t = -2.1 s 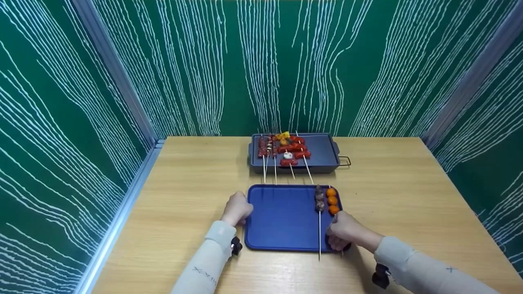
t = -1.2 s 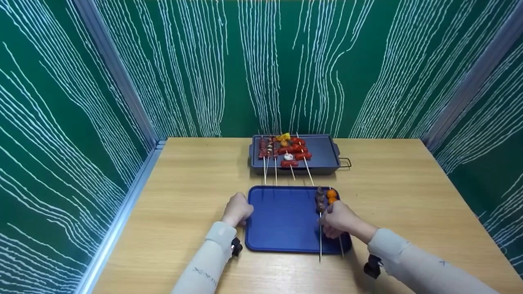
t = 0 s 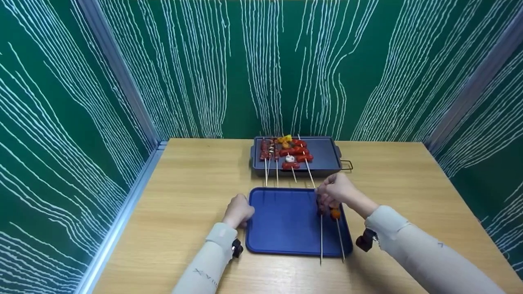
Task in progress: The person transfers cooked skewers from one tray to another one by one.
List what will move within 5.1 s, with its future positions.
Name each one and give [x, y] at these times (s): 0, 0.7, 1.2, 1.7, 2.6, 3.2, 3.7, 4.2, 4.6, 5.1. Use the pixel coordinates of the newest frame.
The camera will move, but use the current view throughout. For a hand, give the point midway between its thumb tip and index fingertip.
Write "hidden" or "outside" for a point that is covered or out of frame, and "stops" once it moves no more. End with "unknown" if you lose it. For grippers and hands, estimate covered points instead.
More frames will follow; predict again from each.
right hand: [328, 191] [326, 176] [324, 171] [320, 174] [316, 174] [316, 174] [317, 172] [320, 169] [320, 170] [322, 173]

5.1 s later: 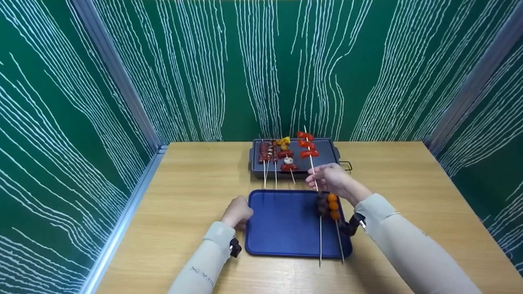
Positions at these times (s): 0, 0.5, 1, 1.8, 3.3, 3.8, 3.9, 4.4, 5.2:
skewer with three red sausages: [310, 154] [312, 161] [313, 172] [313, 189] [310, 215] stops
right hand: [321, 174] [322, 182] [324, 192] [324, 212] [321, 237] [324, 239] [325, 240] [331, 239] [325, 211]

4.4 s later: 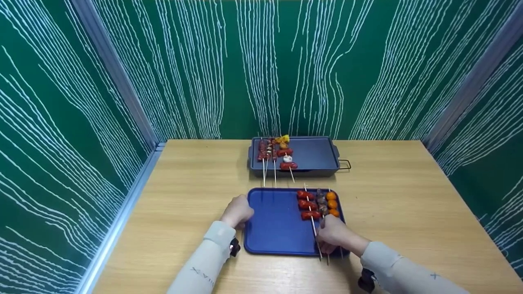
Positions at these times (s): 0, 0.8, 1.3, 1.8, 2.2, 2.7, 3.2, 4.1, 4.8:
right hand: [331, 238] [325, 209] [316, 190] [309, 177] [305, 175] stops

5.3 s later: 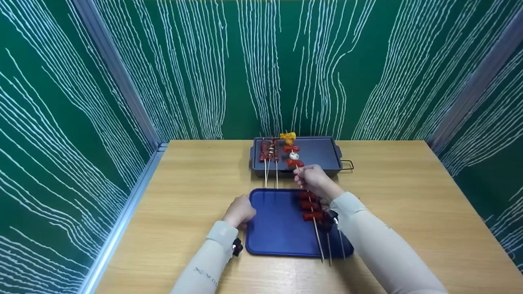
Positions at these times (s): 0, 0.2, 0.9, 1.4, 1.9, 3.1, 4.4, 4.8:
mixed sausage, mushroom and vegetable skewer: [294, 156] [294, 156] [296, 158] [299, 166] [300, 174] [301, 202] [294, 219] [293, 221]
right hand: [307, 173] [307, 173] [309, 177] [312, 186] [314, 197] [314, 225] [304, 242] [305, 245]

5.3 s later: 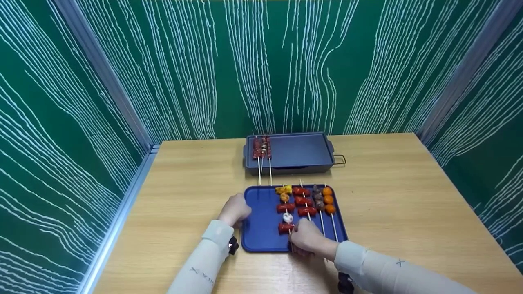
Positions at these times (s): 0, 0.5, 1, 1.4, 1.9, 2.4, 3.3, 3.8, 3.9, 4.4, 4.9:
left hand: [255, 205] [256, 206] [256, 206] [255, 206] [254, 201] [253, 176] [266, 168] stops
right hand: [305, 240] [306, 239] [315, 217] [338, 206] [351, 213] [351, 217] stops

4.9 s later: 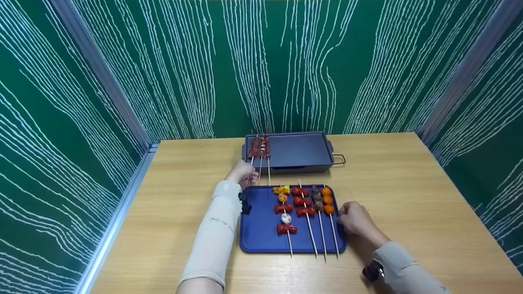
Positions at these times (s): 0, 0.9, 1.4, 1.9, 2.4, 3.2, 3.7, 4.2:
red meat skewer: [253, 154] [252, 155] [250, 154] [249, 156] [246, 163] [241, 176] [244, 186] [248, 196]
left hand: [265, 168] [262, 169] [259, 169] [259, 173] [258, 181] [258, 196] [259, 208] [263, 220]

